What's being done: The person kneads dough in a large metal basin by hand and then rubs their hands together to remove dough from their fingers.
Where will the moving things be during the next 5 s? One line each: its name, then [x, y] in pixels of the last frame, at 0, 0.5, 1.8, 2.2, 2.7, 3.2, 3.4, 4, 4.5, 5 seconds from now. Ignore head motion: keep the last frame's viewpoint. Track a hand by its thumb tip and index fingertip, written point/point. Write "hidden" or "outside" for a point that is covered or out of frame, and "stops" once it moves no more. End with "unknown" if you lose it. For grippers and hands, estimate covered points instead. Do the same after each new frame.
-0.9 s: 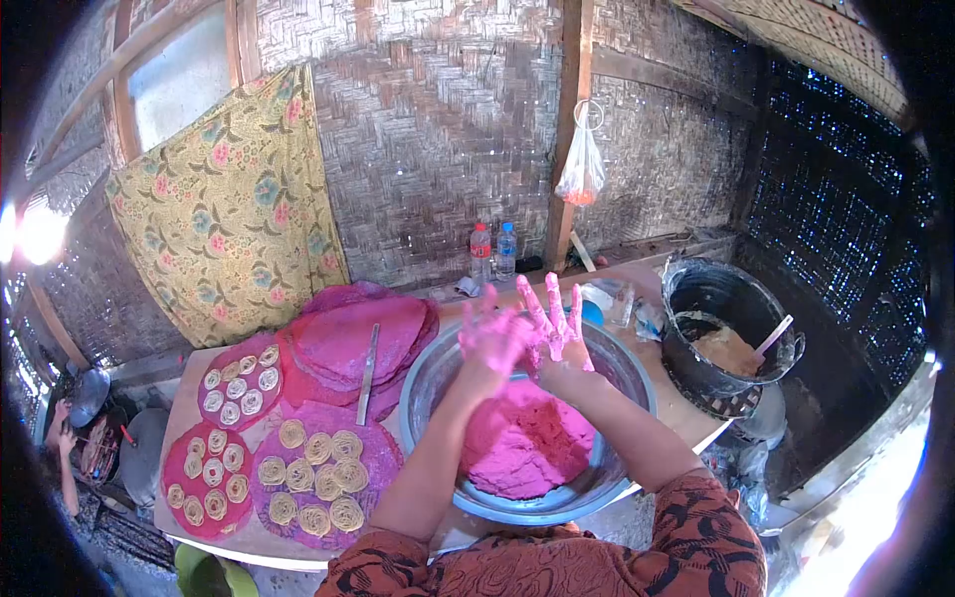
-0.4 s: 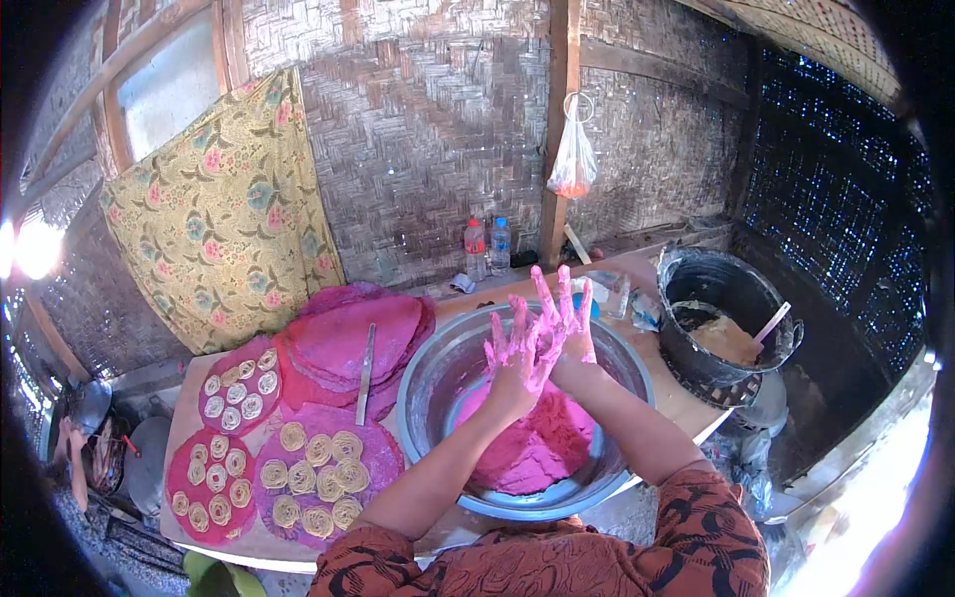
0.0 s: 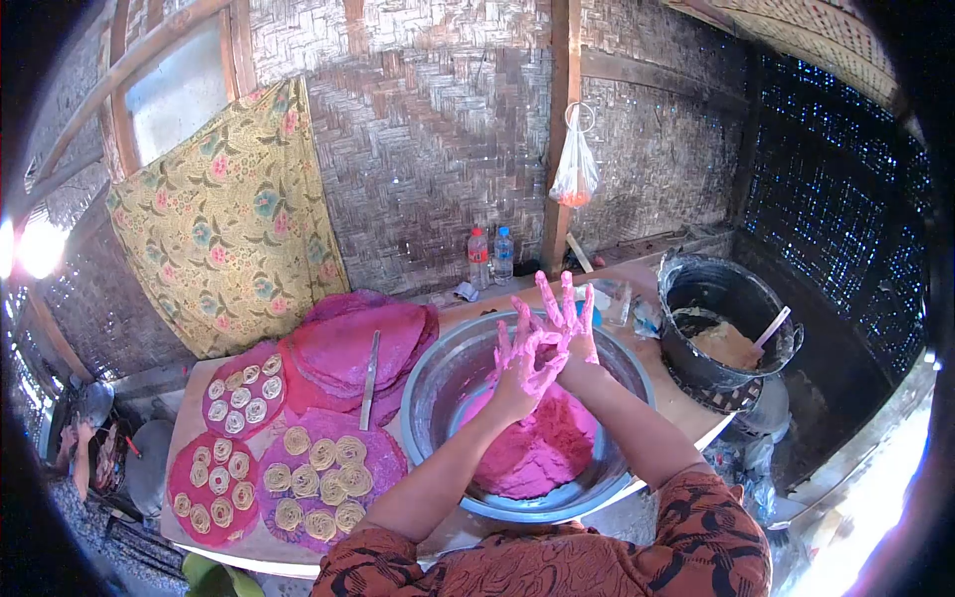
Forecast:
left hand: [558, 358]/[554, 330] [553, 354]/[545, 326] [553, 374]/[529, 306] [451, 310]/[510, 292] [540, 344]/[529, 308] [518, 330]/[517, 303] [519, 336]/[520, 310] [502, 322]/[491, 294] [503, 323]/[505, 312] [525, 339]/[525, 325]
right hand: [525, 337]/[517, 297] [529, 336]/[530, 281] [538, 310]/[525, 308] [529, 324]/[520, 322] [531, 319]/[574, 259] [517, 362]/[518, 294] [512, 382]/[502, 319] [595, 274]/[532, 267] [588, 279]/[522, 273] [576, 284]/[509, 284]

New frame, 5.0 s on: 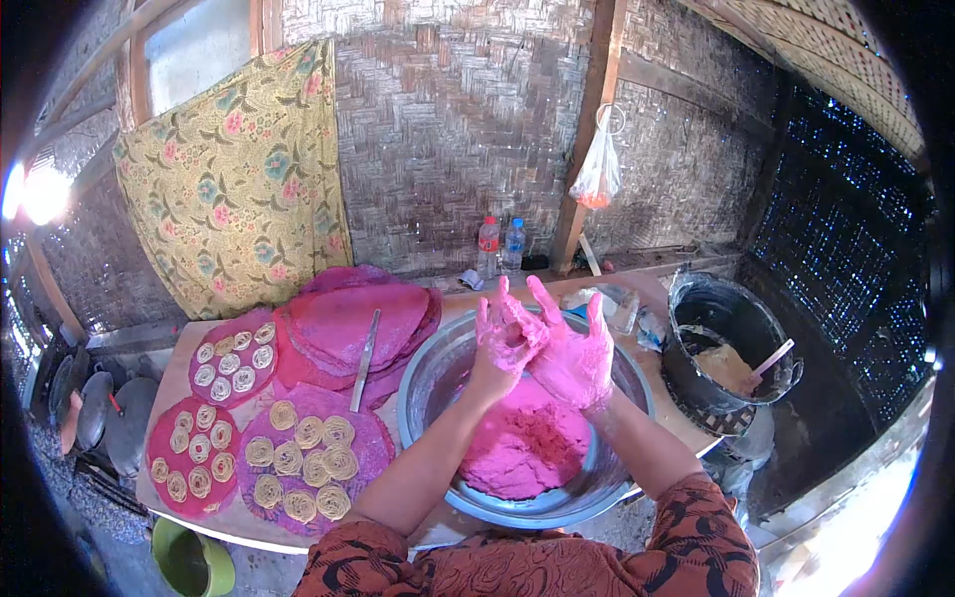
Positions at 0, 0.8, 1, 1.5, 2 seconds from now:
left hand: [539, 340]/[541, 326] [489, 303]/[434, 268] [527, 347]/[482, 292] [518, 336]/[494, 297] [432, 296]/[464, 273]
right hand: [603, 292]/[533, 282] [526, 339]/[517, 311] [512, 369]/[506, 352] [533, 341]/[529, 337] [508, 377]/[492, 344]

